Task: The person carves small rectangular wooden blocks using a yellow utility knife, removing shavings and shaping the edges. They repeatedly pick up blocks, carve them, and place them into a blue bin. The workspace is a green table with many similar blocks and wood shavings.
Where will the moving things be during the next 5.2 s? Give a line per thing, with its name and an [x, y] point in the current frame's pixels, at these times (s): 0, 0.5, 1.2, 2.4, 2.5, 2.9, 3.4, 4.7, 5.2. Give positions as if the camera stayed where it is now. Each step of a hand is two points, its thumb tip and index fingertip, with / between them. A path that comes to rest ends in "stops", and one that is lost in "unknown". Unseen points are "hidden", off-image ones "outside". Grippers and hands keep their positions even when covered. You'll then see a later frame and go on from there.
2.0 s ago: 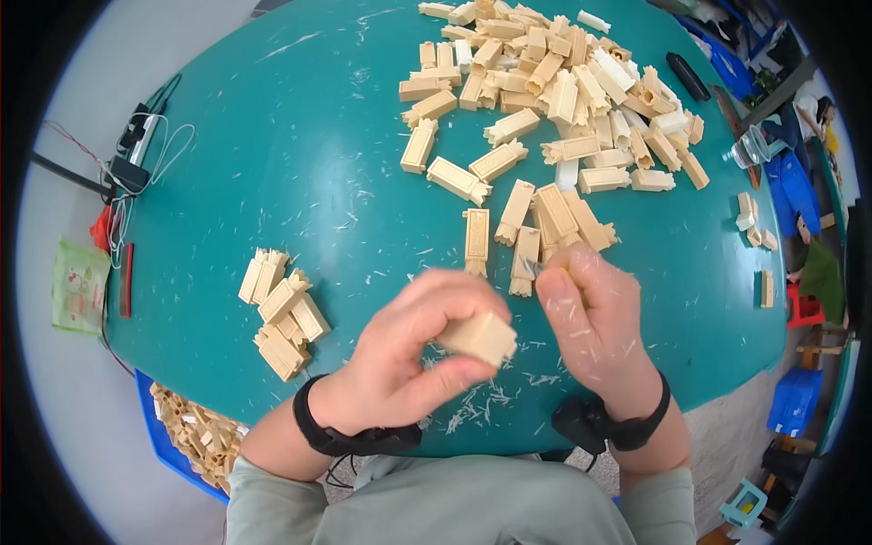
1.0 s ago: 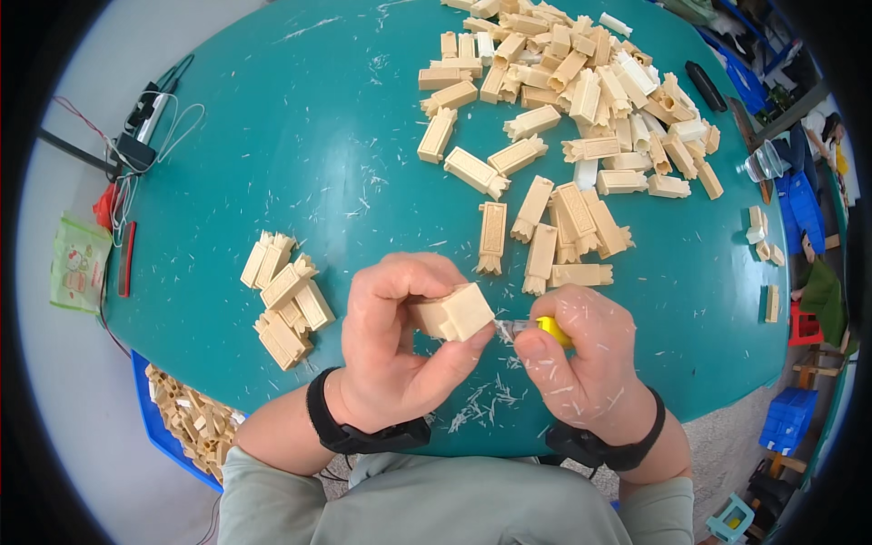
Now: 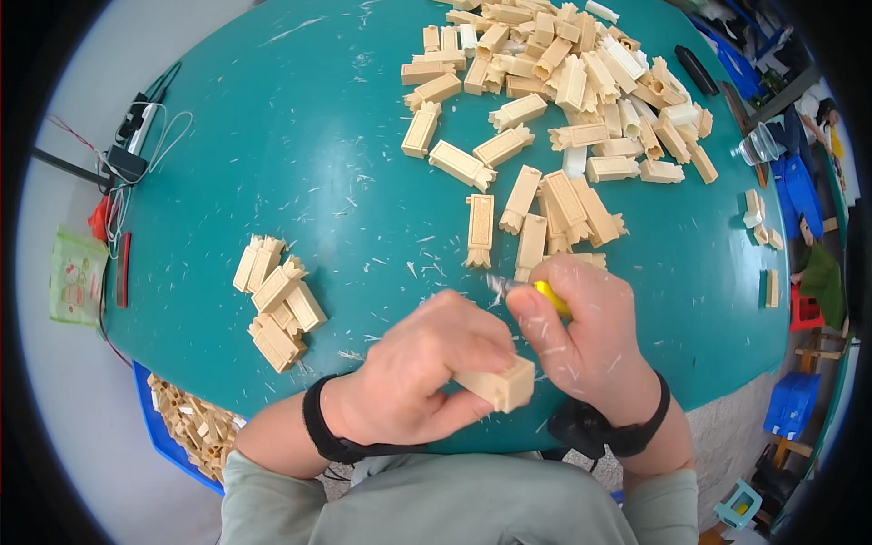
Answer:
yellow utility knife: [546, 296] [549, 322] [557, 267] [561, 318] [561, 318] [603, 309] [535, 325] [553, 276] [570, 267]
beige rectangular block: [496, 381] [463, 321] [472, 323] [456, 302] [454, 304] [488, 260] [497, 255] [384, 262] [329, 278]
left hand: [507, 393]/[504, 363] [491, 353]/[470, 295] [490, 342]/[466, 295] [483, 341]/[438, 265] [482, 342]/[438, 270] [457, 311]/[445, 277] [463, 325]/[450, 298] [396, 267]/[387, 251] [458, 275]/[452, 250]
right hand: [504, 304]/[542, 301] [500, 342]/[538, 320] [534, 281]/[555, 288] [497, 341]/[523, 291] [495, 345]/[522, 290] [588, 320]/[576, 285] [492, 338]/[523, 322] [538, 287]/[547, 290] [560, 273]/[557, 281]

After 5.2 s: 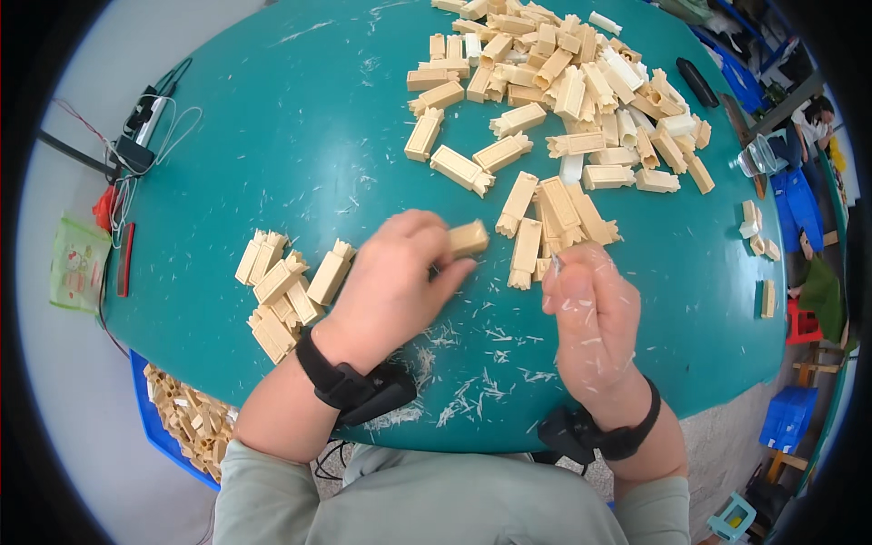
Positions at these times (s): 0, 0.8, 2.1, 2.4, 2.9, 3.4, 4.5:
yellow utility knife: [560, 267] [548, 305] [527, 315] [537, 285] [532, 301] [534, 317] [533, 308]
beige rectangular block: [462, 241] [441, 298] [439, 306] [479, 363] [418, 311] [437, 304] [442, 299]
left hand: [454, 276]/[448, 251] [471, 334]/[452, 262] [461, 333]/[427, 288] [485, 384]/[477, 339] [472, 343]/[442, 258] [470, 342]/[449, 278] [453, 309]/[445, 287]
right hand: [550, 272]/[548, 281] [500, 319]/[522, 293] [479, 323]/[523, 319] [501, 291]/[536, 302] [503, 312]/[526, 313] [486, 337]/[524, 322] [490, 312]/[528, 319]

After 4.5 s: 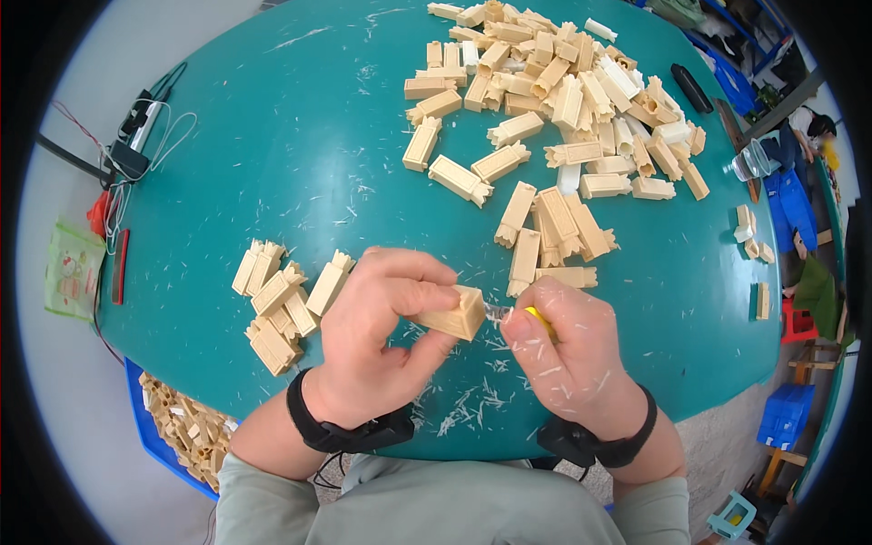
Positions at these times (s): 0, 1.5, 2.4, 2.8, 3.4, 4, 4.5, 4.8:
yellow utility knife: [535, 317] [537, 332] [523, 336] [524, 331] [545, 290] [589, 254] [583, 252] [569, 258]
beige rectangular block: [450, 312] [474, 327] [495, 270] [486, 268] [449, 292] [350, 291] stops
beige rectangular block: [523, 262] [523, 262] [523, 262] [523, 262] [523, 262] [523, 262] [486, 266] [480, 266]
left hand: [455, 320]/[449, 299] [474, 342]/[476, 266] [463, 330]/[452, 315] [459, 323]/[447, 315] [447, 298]/[431, 271] [451, 317]/[451, 302] [483, 308]/[479, 277] [475, 289]/[468, 247]
right hand: [494, 323]/[530, 329] [493, 359]/[517, 330] [477, 346]/[510, 336] [476, 340]/[514, 327] [520, 302]/[538, 302] [583, 259]/[575, 270] [578, 259]/[567, 272] [563, 260]/[557, 274]

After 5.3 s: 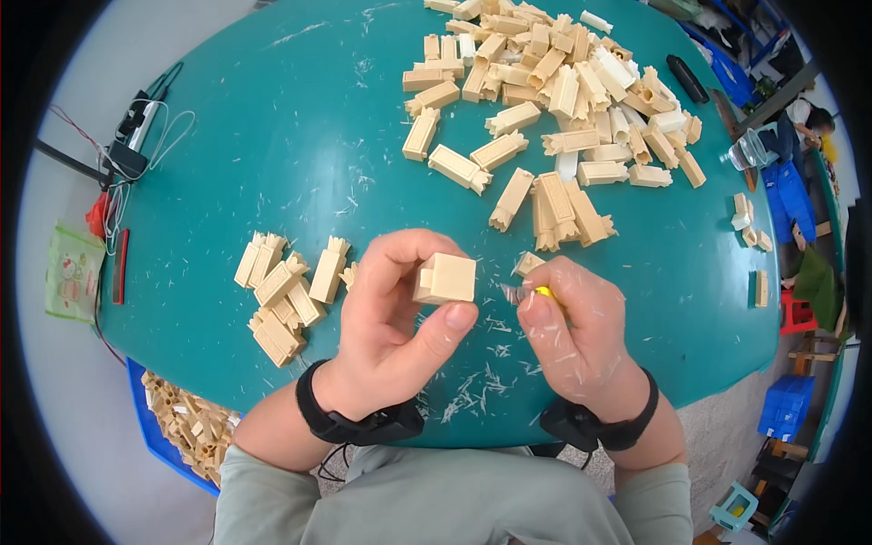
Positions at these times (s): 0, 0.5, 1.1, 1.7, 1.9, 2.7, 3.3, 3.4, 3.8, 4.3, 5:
yellow utility knife: [542, 294] [535, 315] [537, 315] [552, 313] [538, 324] [544, 318] [558, 262] [544, 271] [539, 299] [538, 317] [557, 273]
beige rectangular block: [444, 279] [445, 289] [452, 302] [455, 310] [451, 308] [455, 321] [483, 383] [470, 335] [433, 313] [456, 306] [465, 317]
left hand: [467, 316]/[450, 252] [472, 318]/[434, 260] [472, 326]/[442, 277] [485, 345]/[459, 280] [477, 340]/[454, 278] [483, 355]/[465, 295] [497, 406]/[487, 341] [496, 387]/[490, 311] [486, 355]/[451, 281] [480, 340]/[453, 272] [483, 352]/[472, 285]
right hand: [509, 304]/[530, 298] [489, 329]/[524, 315] [485, 329]/[528, 317] [500, 333]/[540, 316] [487, 344]/[532, 321] [495, 340]/[537, 320] [519, 271]/[549, 279] [524, 273]/[547, 285] [503, 315]/[531, 310] [490, 336]/[531, 318] [526, 280]/[551, 292]

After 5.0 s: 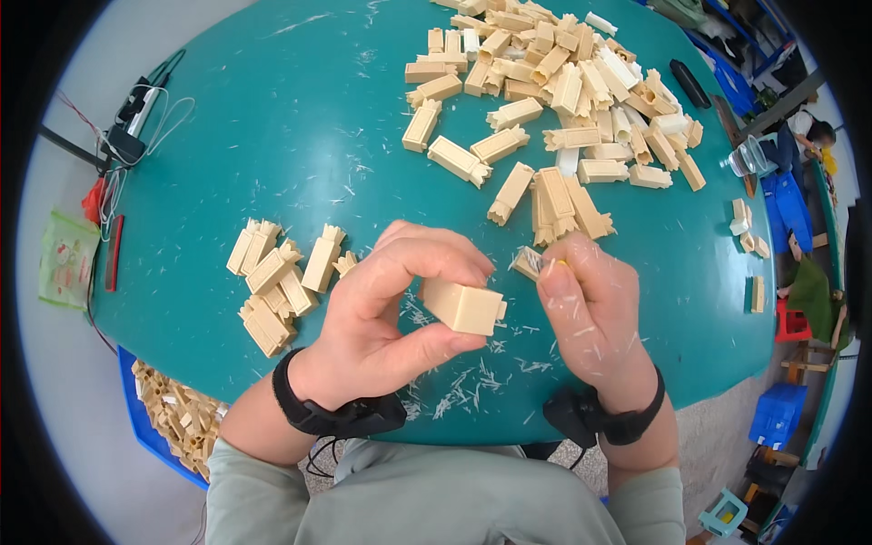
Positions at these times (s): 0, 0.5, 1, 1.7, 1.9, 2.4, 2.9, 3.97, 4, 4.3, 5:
yellow utility knife: [556, 267] [544, 298] [532, 303] [555, 297] [547, 309] [559, 303] [526, 315] [557, 281] [566, 275] [598, 241] [590, 250]
beige rectangular block: [462, 305] [454, 291] [443, 303] [416, 260] [442, 258] [481, 306] [481, 245] [472, 268] [464, 267] [402, 257] [388, 254]
beige rectangular block: [529, 264] [529, 264] [529, 264] [529, 264] [529, 264] [529, 264] [529, 264] [529, 264] [529, 264] [529, 264] [474, 252]
left hand: [478, 345]/[469, 275] [484, 340]/[436, 253] [451, 295]/[436, 284] [457, 291]/[406, 245] [460, 284]/[415, 236] [483, 339]/[472, 255] [459, 302]/[446, 291] [460, 294]/[443, 285] [459, 290]/[440, 278] [396, 266]/[405, 243] [474, 281]/[478, 233]
right hand: [524, 273]/[549, 287] [502, 314]/[529, 304] [491, 311]/[525, 314] [499, 309]/[526, 303] [488, 324]/[517, 298] [497, 317]/[523, 293] [485, 329]/[513, 318] [520, 295]/[534, 296] [539, 282]/[545, 287] [591, 244]/[575, 257] [579, 254]/[567, 269]

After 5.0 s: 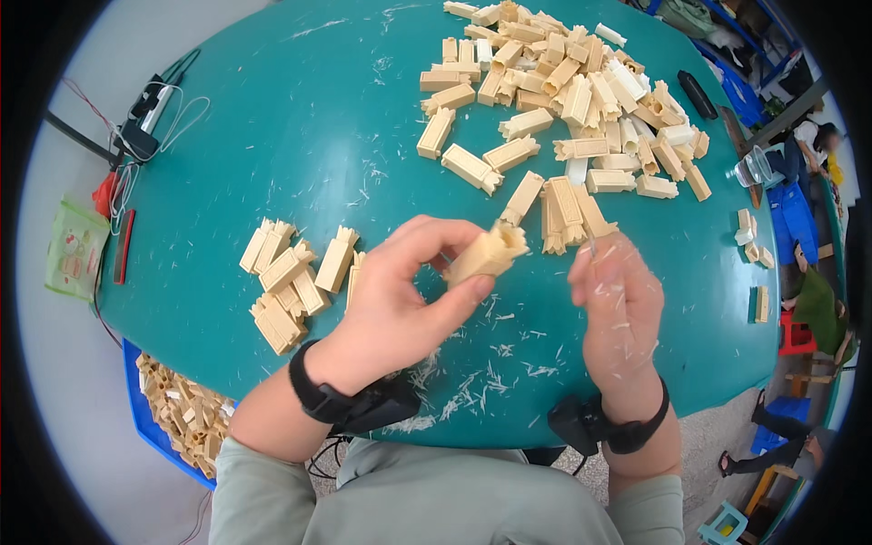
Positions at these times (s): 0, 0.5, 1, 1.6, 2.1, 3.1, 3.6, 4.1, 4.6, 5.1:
yellow utility knife: [595, 255] [568, 279] [567, 296] [538, 316] [537, 320] [599, 282] [547, 313] [540, 317] [540, 316] [558, 277]
beige rectangular block: [485, 256] [501, 292] [485, 283] [508, 249] [505, 247] [522, 268] [461, 283] [453, 292] [456, 297] [509, 375]
left hand: [485, 284]/[489, 237] [486, 321]/[495, 219] [487, 308]/[475, 208] [476, 313]/[478, 285] [452, 307]/[472, 292] [482, 320]/[472, 284] [477, 316]/[470, 257] [467, 320]/[445, 264] [466, 322]/[453, 271] [508, 372]/[505, 333]
right hand: [586, 259]/[574, 273] [531, 294]/[546, 282] [516, 305]/[539, 286] [495, 326]/[526, 315] [491, 330]/[525, 321] [548, 275]/[559, 256] [503, 333]/[523, 304] [495, 327]/[527, 318] [494, 323]/[532, 319] [521, 283]/[550, 295]

